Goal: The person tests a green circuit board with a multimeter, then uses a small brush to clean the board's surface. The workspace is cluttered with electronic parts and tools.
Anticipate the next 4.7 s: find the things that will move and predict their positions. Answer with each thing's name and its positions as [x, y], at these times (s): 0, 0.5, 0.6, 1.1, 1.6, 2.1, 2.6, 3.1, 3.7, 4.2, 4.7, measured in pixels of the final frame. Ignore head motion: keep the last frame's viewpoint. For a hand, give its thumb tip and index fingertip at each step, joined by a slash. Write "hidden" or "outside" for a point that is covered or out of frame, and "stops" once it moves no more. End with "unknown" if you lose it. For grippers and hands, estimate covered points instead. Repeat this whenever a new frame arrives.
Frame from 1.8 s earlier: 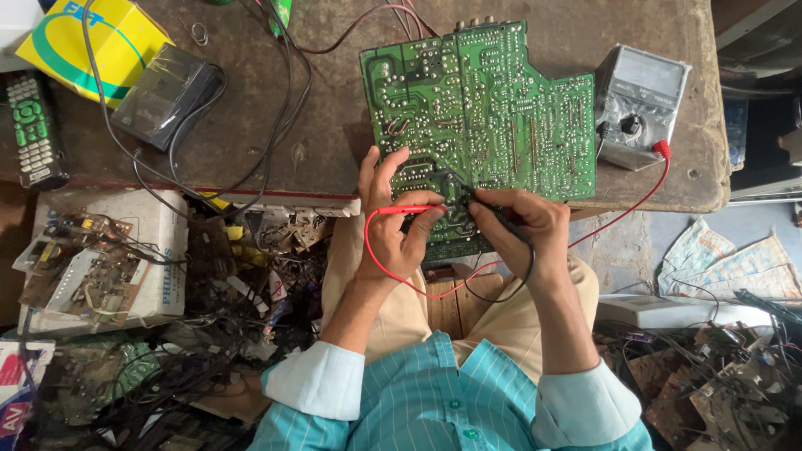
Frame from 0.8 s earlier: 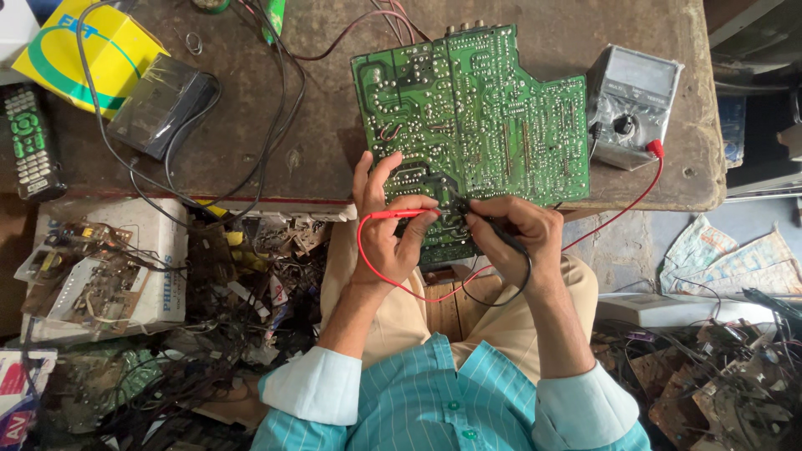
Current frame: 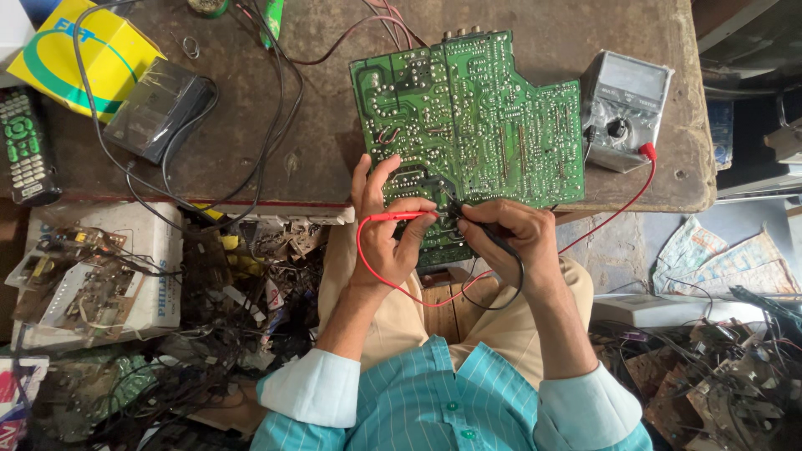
red multimeter probe: [402, 215] [403, 215] [400, 215] [355, 268] [348, 285] [363, 300] [370, 314] [371, 315] [368, 313] [380, 308] [380, 308]
black multimeter probe: [485, 231] [487, 232] [491, 233] [522, 341] [522, 285] [465, 280] [462, 245] [460, 231] [553, 257] [557, 277] [543, 282]
left hand: [435, 217]/[430, 209] [436, 214]/[432, 208] [436, 215]/[430, 207] [376, 262]/[374, 255] [377, 283]/[375, 270] [388, 301]/[385, 289] [393, 316]/[389, 303] [396, 316]/[390, 303] [394, 311]/[391, 298] [405, 303]/[402, 289] [408, 305]/[409, 289]
right hand: [465, 222]/[468, 213] [465, 225]/[468, 215] [467, 229]/[469, 219] [508, 337]/[514, 332] [519, 292]/[511, 273] [454, 268]/[460, 262] [451, 237]/[458, 227] [450, 223]/[456, 218] [538, 250]/[535, 245] [524, 273]/[540, 259] [508, 281]/[522, 263]

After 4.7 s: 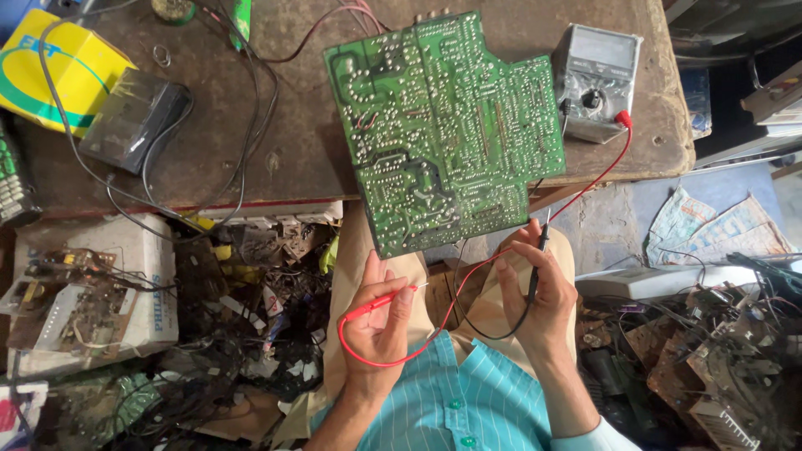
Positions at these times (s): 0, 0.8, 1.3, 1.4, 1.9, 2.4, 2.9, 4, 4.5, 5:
red multimeter probe: [378, 301] [350, 274] [370, 257] [396, 241] [411, 202] [411, 214] stops
black multimeter probe: [538, 259] [523, 259] [506, 284] [504, 283] [505, 258] [500, 253] [494, 251] [484, 253] [482, 252] [495, 252]
left hand: [407, 294]/[406, 278] [374, 268]/[374, 254] [396, 246]/[394, 232] [422, 234]/[418, 220] [442, 206]/[432, 191] [440, 211]/[426, 205] stops
right hand: [503, 262]/[516, 243] [486, 267]/[501, 247] [486, 280]/[505, 253] [488, 274]/[502, 255] [489, 243]/[496, 231] [480, 237]/[484, 222] [474, 235]/[476, 223] [466, 237]/[471, 223] [464, 237]/[468, 222] [472, 236]/[477, 225]

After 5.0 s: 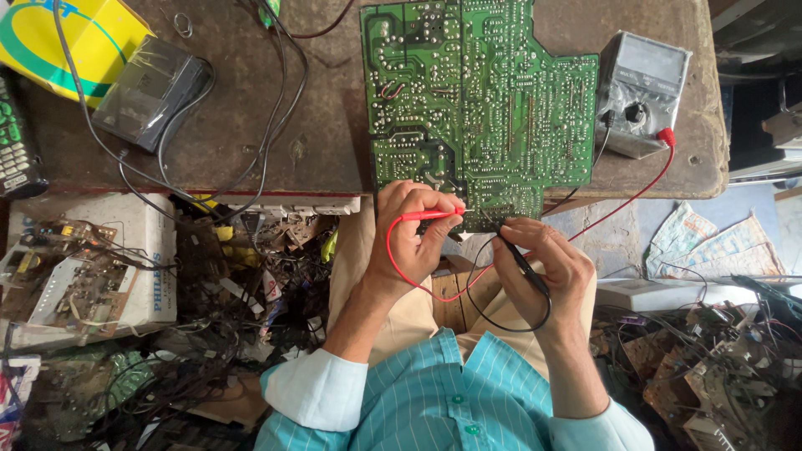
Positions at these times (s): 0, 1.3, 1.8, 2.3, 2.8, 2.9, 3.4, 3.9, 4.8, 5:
right hand: [497, 241]/[504, 230] [494, 242]/[499, 230] [492, 240]/[499, 228] [495, 238]/[502, 229] [492, 239]/[499, 227] [493, 238]/[499, 228] [492, 238]/[500, 227] [495, 240]/[502, 238] [496, 248]/[505, 249] [497, 256]/[504, 254]

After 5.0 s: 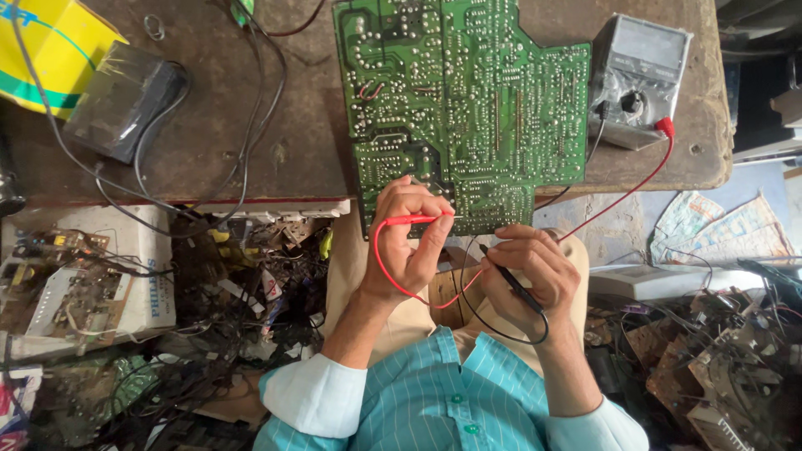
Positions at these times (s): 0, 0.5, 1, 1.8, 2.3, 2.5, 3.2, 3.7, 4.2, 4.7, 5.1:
red multimeter probe: [417, 219] [425, 220] [429, 218] [433, 220] stops
black multimeter probe: [509, 277] [512, 274] [518, 276] [518, 272] [518, 272] [519, 273] [525, 269] [521, 268] [520, 269] [531, 267] [529, 267]
left hand: [446, 216]/[436, 214] [453, 218]/[440, 217] [458, 216]/[445, 215] [460, 219]/[449, 216] [461, 218]/[449, 217] [462, 218]/[450, 217] [463, 224]/[449, 222] [464, 225]/[449, 221] [464, 225]/[450, 222] [464, 221]/[450, 217] [468, 221]/[451, 216]
right hand: [488, 257]/[495, 256] [490, 249]/[498, 250] [495, 250]/[505, 252] [491, 248]/[501, 245] [492, 248]/[502, 245] [492, 249]/[501, 246] [501, 246]/[509, 245] [492, 248]/[499, 240] [493, 248]/[497, 242] [509, 248]/[517, 247] [506, 246]/[516, 246]

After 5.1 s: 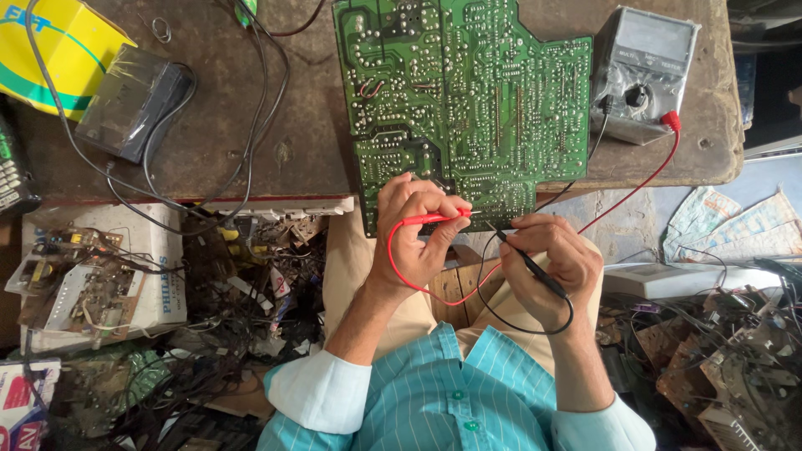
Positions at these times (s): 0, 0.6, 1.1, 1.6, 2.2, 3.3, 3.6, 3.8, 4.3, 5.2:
black multimeter probe: [530, 263] [529, 263] [533, 261] [534, 262] [525, 261] [526, 265] [527, 263] [527, 262] [539, 251] [545, 243]
right hand: [507, 242]/[517, 242] [503, 243]/[509, 240] [507, 242]/[514, 238] [505, 239]/[512, 234] [504, 245]/[506, 238] [505, 248]/[517, 239] [506, 242]/[512, 235] [508, 244]/[516, 234] [516, 234]/[528, 223] [521, 227]/[527, 217]

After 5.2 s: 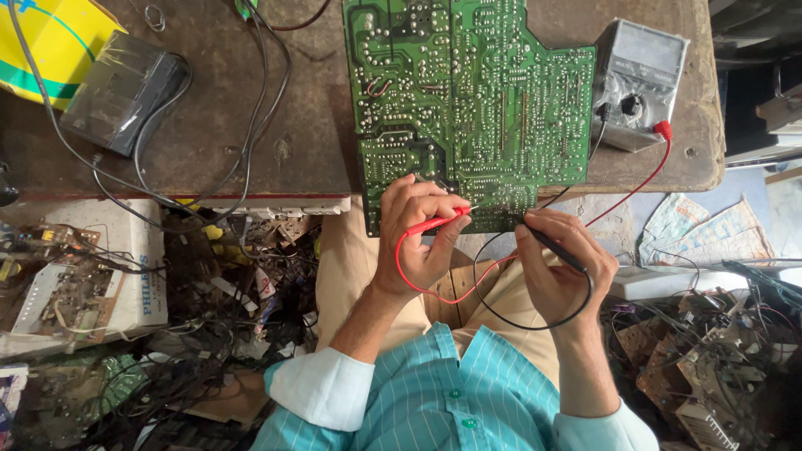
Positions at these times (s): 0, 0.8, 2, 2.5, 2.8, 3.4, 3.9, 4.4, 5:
black multimeter probe: [549, 243] [551, 238] [545, 250] [534, 257] [547, 260] [511, 266] [516, 268] [509, 264] [514, 269]
right hand: [525, 227]/[532, 218] [523, 228]/[528, 217] [516, 236]/[524, 223] [508, 241]/[514, 230] [520, 234]/[530, 233] [491, 242]/[500, 237] stops

